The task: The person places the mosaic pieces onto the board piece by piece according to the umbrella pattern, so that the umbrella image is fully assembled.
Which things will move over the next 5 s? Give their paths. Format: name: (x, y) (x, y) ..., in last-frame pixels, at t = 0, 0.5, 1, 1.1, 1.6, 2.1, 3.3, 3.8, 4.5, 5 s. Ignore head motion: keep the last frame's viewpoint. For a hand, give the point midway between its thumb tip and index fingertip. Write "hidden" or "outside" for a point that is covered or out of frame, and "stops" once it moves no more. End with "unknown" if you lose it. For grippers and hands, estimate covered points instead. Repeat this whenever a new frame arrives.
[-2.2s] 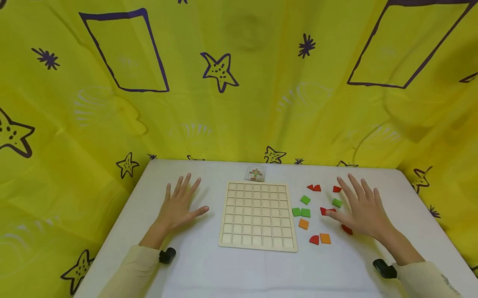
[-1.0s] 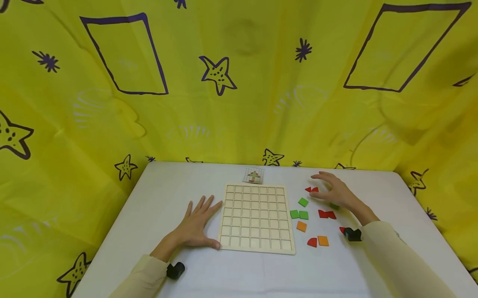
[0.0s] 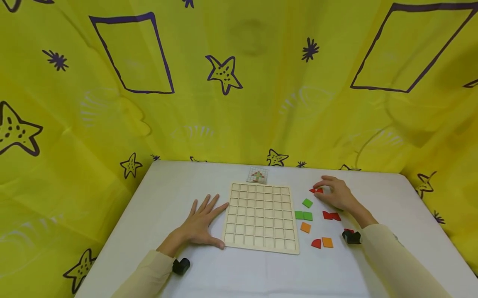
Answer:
red triangle tile: (313, 190) (313, 191) (313, 189) (313, 187) (311, 180) (306, 179) (274, 182) (265, 189) (260, 196) (260, 197)
right hand: (319, 193) (320, 192) (320, 191) (319, 190) (318, 182) (313, 180) (281, 184) (271, 190) (266, 196) (266, 197)

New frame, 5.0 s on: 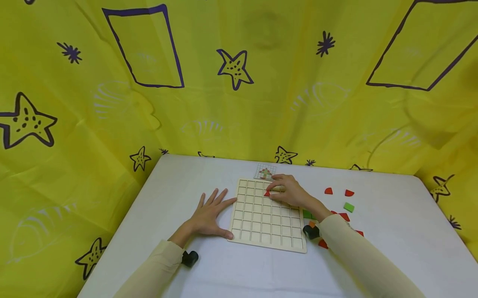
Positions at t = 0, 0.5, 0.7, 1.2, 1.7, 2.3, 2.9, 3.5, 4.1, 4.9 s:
right hand: (274, 195) (273, 195) (273, 195) (274, 195) (273, 195) (286, 190) (321, 187) (344, 187) (352, 193) (356, 196)

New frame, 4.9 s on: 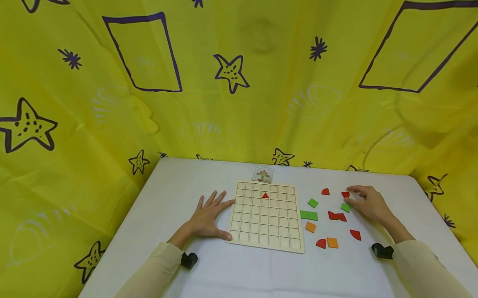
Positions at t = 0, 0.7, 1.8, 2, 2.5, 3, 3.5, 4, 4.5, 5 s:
red quarter-circle tile: (345, 195) (345, 194) (339, 188) (330, 187) (303, 190) (282, 197) (275, 202) stops
right hand: (352, 196) (352, 196) (345, 189) (337, 189) (309, 191) (288, 198) (279, 203) stops

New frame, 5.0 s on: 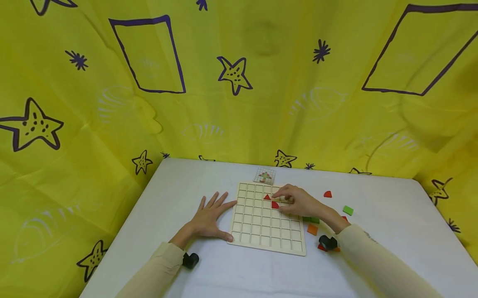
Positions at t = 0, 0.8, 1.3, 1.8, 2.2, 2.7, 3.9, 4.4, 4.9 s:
red quarter-circle tile: (333, 219) (333, 219) (333, 219) (333, 219) (333, 219) (334, 218) (336, 213) (327, 210) (309, 207)
right hand: (280, 204) (307, 201) (327, 205) (337, 215) (340, 219) (340, 221) (340, 218) (332, 213) (314, 211)

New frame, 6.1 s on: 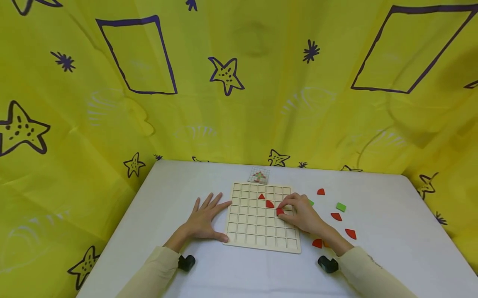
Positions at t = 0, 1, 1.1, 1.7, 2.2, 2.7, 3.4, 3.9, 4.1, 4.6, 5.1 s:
right hand: (283, 214) (283, 215) (283, 215) (283, 215) (283, 215) (293, 212) (318, 201) (316, 203) stops

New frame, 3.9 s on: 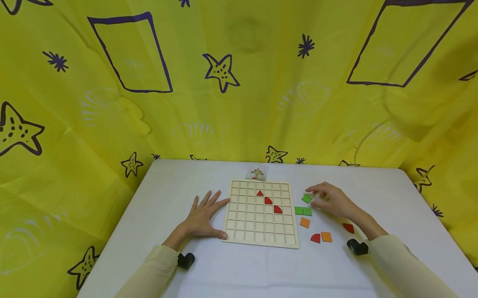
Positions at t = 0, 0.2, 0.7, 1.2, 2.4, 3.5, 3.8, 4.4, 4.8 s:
green square tile: (307, 199) (307, 199) (307, 199) (307, 200) (300, 190) (268, 193) (264, 194) (260, 198) (260, 200)
right hand: (314, 198) (313, 201) (314, 200) (314, 201) (308, 193) (275, 196) (270, 198) (266, 200) (266, 202)

